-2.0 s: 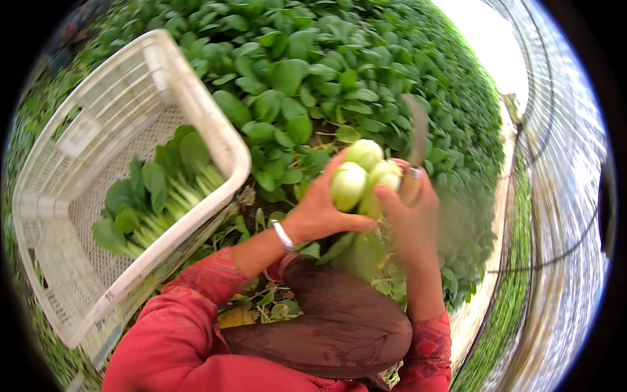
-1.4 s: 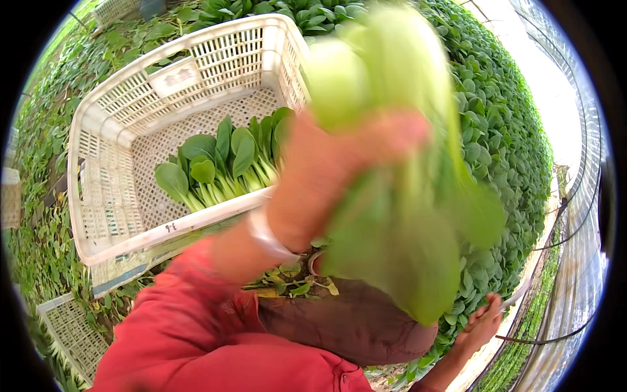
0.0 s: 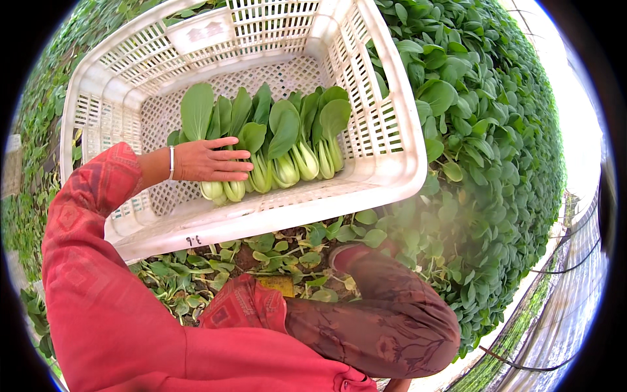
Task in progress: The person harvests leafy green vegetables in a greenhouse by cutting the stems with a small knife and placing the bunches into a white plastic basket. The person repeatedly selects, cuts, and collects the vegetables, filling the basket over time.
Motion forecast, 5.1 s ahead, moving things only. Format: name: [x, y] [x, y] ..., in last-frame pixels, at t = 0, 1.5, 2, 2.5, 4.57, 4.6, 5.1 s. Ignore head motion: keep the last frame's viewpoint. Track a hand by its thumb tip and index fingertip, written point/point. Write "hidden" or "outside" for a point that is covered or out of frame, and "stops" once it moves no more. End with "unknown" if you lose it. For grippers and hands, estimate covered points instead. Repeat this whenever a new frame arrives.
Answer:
small curved knife: hidden hidden hidden outside [444, 255] [446, 250] [451, 241]
bunch of bok choy: [214, 152] [201, 161] [198, 171] [209, 157] hidden hidden hidden
left hand: [216, 170]/[245, 175] [204, 202]/[217, 200] [204, 188]/[189, 197] [207, 178]/[204, 186] [317, 259]/[310, 266] [321, 260]/[315, 267] [361, 243]/[354, 251]
right hand: [423, 357]/[419, 357] [402, 390]/outside [412, 375]/[411, 376] [407, 384]/[407, 383] [442, 265]/[445, 259] [443, 258]/[446, 252] [449, 249]/[450, 244]

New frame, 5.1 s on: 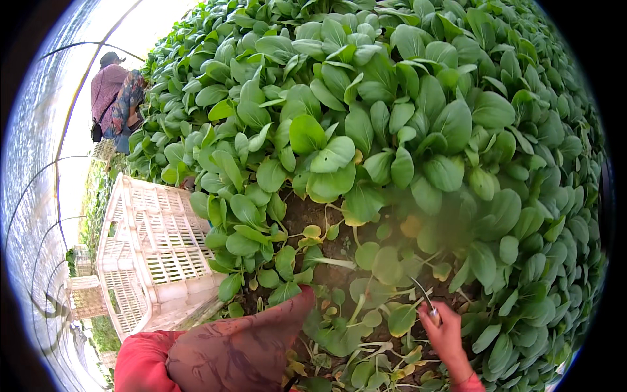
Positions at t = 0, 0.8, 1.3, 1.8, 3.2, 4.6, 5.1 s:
small curved knife: [426, 300] [375, 295] [405, 317] [327, 260] [314, 245] [316, 264] [314, 258]
bunch of bok choy: hidden [255, 241] [255, 241] [252, 246] [244, 255] [252, 285] [256, 292]
left hand: [264, 335]/[260, 341] [255, 343]/[250, 346] [314, 243]/[315, 244] [276, 243]/[274, 239] [266, 257]/[262, 252] [267, 286]/[273, 272] [275, 293]/[281, 284]
right hand: [422, 315]/[426, 305] [364, 311]/[376, 300] [387, 342]/[401, 330] [328, 278]/[334, 265] [318, 263]/[320, 244] [321, 276]/[322, 264] [317, 272]/[318, 259]

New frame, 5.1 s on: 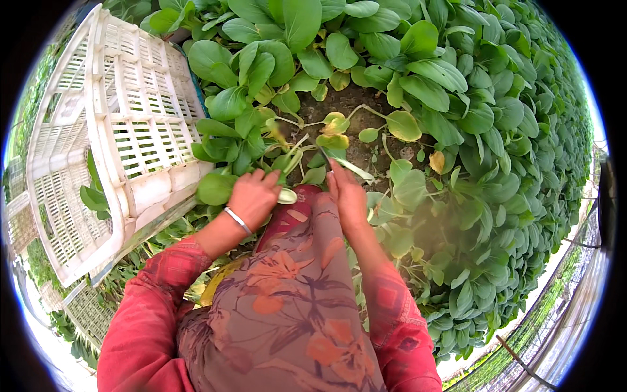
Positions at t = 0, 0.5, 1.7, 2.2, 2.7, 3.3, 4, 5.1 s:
small curved knife: [325, 160] [306, 166] [296, 142] [297, 147] [361, 146] [367, 174] [379, 152] [282, 148]
bunch of bok choy: [250, 192] [245, 153] [235, 154] [233, 157] [257, 188] [270, 204] [255, 183] [225, 205]
left hand: [268, 195]/[275, 184] [261, 162]/[267, 143] [248, 157]/[248, 151] [247, 163]/[250, 150] [281, 195]/[287, 175] [310, 223]/[319, 196] [267, 187]/[277, 172] [234, 197]/[235, 196]
right hand: [327, 177]/[329, 161] [327, 188]/[318, 169] [294, 152]/[298, 140] [301, 161]/[304, 148] [338, 166]/[335, 167] [338, 197]/[343, 198] [356, 175]/[371, 186] [292, 163]/[289, 150]

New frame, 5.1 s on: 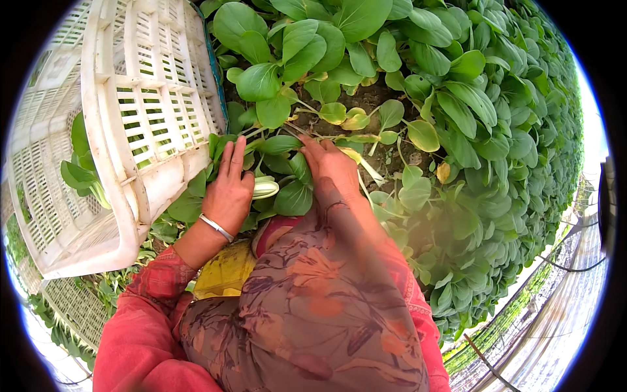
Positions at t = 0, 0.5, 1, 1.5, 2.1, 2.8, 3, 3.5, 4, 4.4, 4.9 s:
small curved knife: [298, 135] [287, 148] [281, 151] [283, 166] [353, 165] [378, 184] [382, 179] [421, 173] [431, 172] [366, 177] [324, 142]
bunch of bok choy: [231, 192] [231, 191] [230, 190] [226, 200] [243, 180] [246, 176] [280, 192] [311, 192] [287, 153] [269, 88] [237, 108]
left hand: [239, 182]/[240, 181] [238, 180]/[242, 173] [240, 180]/[244, 165] [233, 191]/[245, 175] [252, 176]/[251, 173] [260, 178]/[266, 174] [296, 211]/[313, 192] [343, 209]/[364, 187] [321, 155]/[322, 152] [286, 87]/[289, 87] [255, 101]/[256, 99]
right hand: [306, 153]/[305, 138] [297, 163]/[295, 149] [290, 165]/[288, 149] [296, 183]/[293, 170] [341, 183]/[342, 174] [365, 200]/[366, 192] [356, 200]/[363, 186] [388, 180]/[381, 187] [403, 178]/[394, 187] [360, 199]/[367, 182] [329, 166]/[332, 146]

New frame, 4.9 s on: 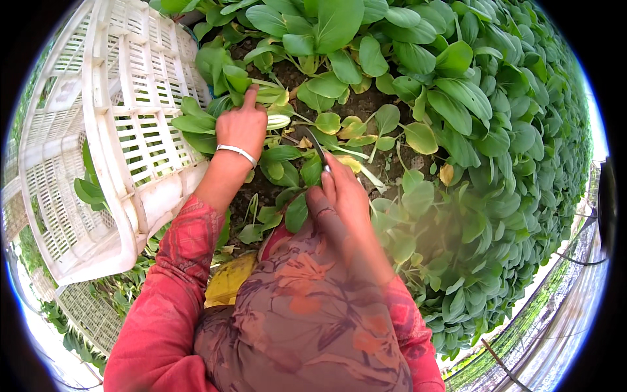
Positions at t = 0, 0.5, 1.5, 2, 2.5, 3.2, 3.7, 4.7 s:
small curved knife: [319, 152] [299, 103] [295, 107] [393, 121] [472, 182] [421, 157] [423, 184] [444, 170]
bunch of bok choy: [235, 125] [244, 144] [243, 141] [267, 148] [330, 188] [339, 166] [324, 138] [311, 147]
left hand: [251, 117]/[252, 115] [255, 137]/[259, 124] [250, 143]/[258, 127] [295, 161]/[305, 142] [362, 210]/[378, 185] [353, 187]/[358, 165] [329, 132]/[350, 116] [335, 162]/[338, 144]
right hand: [326, 175]/[328, 156] [311, 120]/[307, 102] [307, 125]/[307, 111] [373, 140]/[373, 129] [421, 206]/[439, 200] [389, 181]/[393, 173] [411, 205]/[419, 196] [410, 184]/[417, 193]

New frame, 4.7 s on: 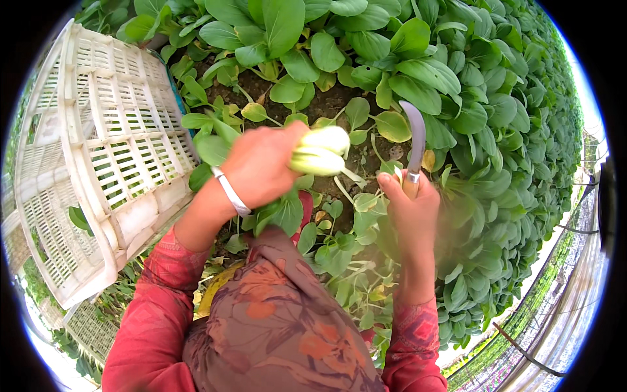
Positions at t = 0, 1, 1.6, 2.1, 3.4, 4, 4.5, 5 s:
small curved knife: [416, 155] [350, 159] [282, 90] [279, 91] [442, 156] [390, 152] [415, 174] [377, 211]
bunch of bok choy: [274, 152] [218, 125] [220, 137] [219, 132] [264, 177] [305, 197] [301, 199] [296, 52]
left hand: [300, 163]/[300, 144] [231, 118]/[231, 114] [232, 124]/[233, 111] [230, 125]/[230, 118] [275, 178]/[294, 164] [322, 212]/[334, 170] [318, 217]/[328, 185] [319, 56]/[316, 34]
right hand: [381, 175]/[391, 183] [345, 183]/[353, 168] [288, 106]/[293, 93] [282, 104]/[285, 97] [405, 166]/[405, 165] [361, 178]/[364, 185] [384, 190]/[383, 191] [362, 229]/[375, 218]

